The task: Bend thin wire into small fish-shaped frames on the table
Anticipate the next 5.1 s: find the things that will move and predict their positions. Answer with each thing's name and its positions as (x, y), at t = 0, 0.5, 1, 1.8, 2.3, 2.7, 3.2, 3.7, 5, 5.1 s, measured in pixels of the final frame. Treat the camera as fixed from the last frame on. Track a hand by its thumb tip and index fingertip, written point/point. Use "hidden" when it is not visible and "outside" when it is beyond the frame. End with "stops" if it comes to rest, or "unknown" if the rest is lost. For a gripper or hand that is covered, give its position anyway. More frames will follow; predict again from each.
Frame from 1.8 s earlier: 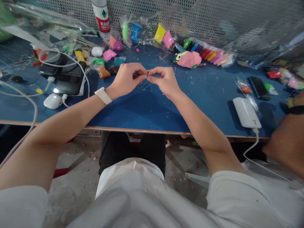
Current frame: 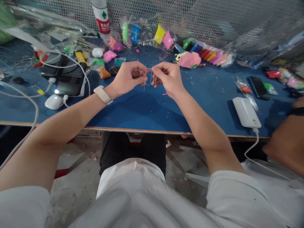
thin silver wire fish-shaped frame: (148, 75) (149, 69) (147, 72) (148, 63) (145, 59) (145, 59) (149, 59) (148, 66) (147, 77) (147, 77)
left hand: (154, 80)/(146, 75) (151, 70)/(142, 69) (154, 74)/(144, 75) (146, 72)/(143, 68) (148, 71)/(144, 68) (150, 71)/(144, 68) (150, 76)/(147, 65) (147, 73)/(146, 78) (149, 68)/(146, 68) (149, 67)/(145, 69)
right hand: (152, 66)/(149, 72) (137, 81)/(146, 63) (152, 68)/(150, 62) (145, 82)/(153, 51) (150, 69)/(150, 73) (147, 72)/(149, 71) (146, 62)/(152, 68) (143, 61)/(150, 72) (148, 67)/(149, 70) (149, 67)/(149, 71)

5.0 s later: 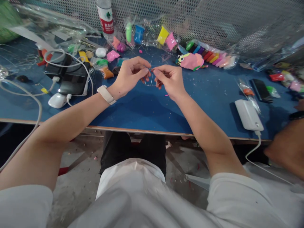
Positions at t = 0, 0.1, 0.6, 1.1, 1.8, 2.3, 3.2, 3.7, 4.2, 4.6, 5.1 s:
thin silver wire fish-shaped frame: (150, 78) (150, 78) (152, 82) (152, 83) (150, 83) (152, 84) (152, 84) (150, 85) stops
left hand: (153, 68)/(149, 69) (153, 67)/(148, 70) (156, 74)/(149, 74) (156, 75)/(149, 75) (151, 76)/(147, 78) (148, 78)/(147, 81) (153, 78)/(148, 78) (152, 79)/(148, 80) (147, 79)/(148, 79) (146, 80)/(149, 83) (147, 80)/(149, 82)
right hand: (152, 67)/(153, 71) (153, 67)/(152, 71) (148, 72)/(151, 76) (145, 75)/(152, 78) (145, 73)/(150, 78) (145, 72)/(152, 78) (145, 79)/(153, 80) (144, 82)/(152, 79) (144, 80)/(149, 79) (147, 73)/(151, 81) (145, 77)/(150, 79)

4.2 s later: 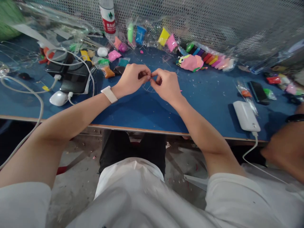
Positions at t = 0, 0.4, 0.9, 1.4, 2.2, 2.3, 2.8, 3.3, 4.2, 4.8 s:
right hand: (145, 80)/(149, 79) (148, 73)/(152, 81) (146, 77)/(151, 79) (145, 75)/(150, 81) (146, 74)/(152, 80) (145, 78)/(152, 79) (146, 81)/(151, 80) (145, 77)/(150, 78) (149, 75)/(151, 70) (148, 75)/(150, 73)

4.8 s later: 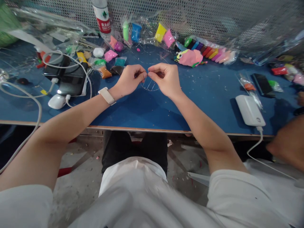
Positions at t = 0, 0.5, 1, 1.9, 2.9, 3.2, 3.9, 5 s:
left hand: (148, 74)/(143, 79) (149, 74)/(143, 80) (149, 75)/(144, 79) (147, 73)/(144, 77) (148, 76)/(144, 80) (149, 77)/(145, 82) (153, 71)/(144, 77) (152, 76)/(145, 80)
right hand: (145, 73)/(147, 71) (144, 75)/(147, 76) (143, 77)/(149, 76) (143, 82)/(149, 78) (144, 75)/(149, 75) (144, 74)/(149, 76) (146, 70)/(149, 61) (145, 81)/(150, 77)

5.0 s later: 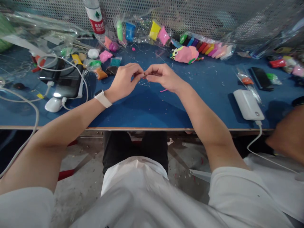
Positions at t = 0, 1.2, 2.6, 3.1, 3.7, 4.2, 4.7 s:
thin silver wire fish-shaped frame: (144, 81) (143, 82) (144, 81) (144, 81) (139, 77) stops
left hand: (147, 75)/(141, 79) (145, 74)/(139, 78) (144, 74)/(139, 79) (145, 75)/(139, 79) (145, 71)/(141, 72) (145, 70)/(142, 70) (145, 69)/(141, 73)
right hand: (140, 80)/(145, 76) (139, 79)/(146, 79) (142, 73)/(145, 76) (143, 75)/(146, 78) (140, 70)/(144, 74) (136, 69)/(144, 73) (137, 69)/(146, 73)

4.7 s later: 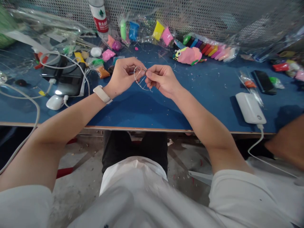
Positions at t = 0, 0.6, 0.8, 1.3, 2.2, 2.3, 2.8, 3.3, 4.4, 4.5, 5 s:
thin silver wire fish-shaped frame: (142, 78) (144, 77) (144, 77) (150, 65) (145, 65) (145, 66) (146, 68) (149, 80) (148, 90) stops
left hand: (149, 69)/(144, 73) (150, 70)/(145, 70) (149, 69)/(145, 69) (148, 66)/(141, 70) (144, 62)/(141, 70) (144, 61)/(142, 69) (147, 63)/(142, 70) (151, 76)/(143, 85) (149, 85)/(144, 93) stops
right hand: (141, 69)/(149, 74) (142, 67)/(149, 74) (142, 66)/(149, 73) (147, 56)/(149, 71) (148, 65)/(150, 72) (148, 67)/(149, 73) (147, 72)/(146, 76) (148, 70)/(148, 76) (157, 59)/(154, 61) (158, 61)/(156, 62) (170, 62)/(167, 60)

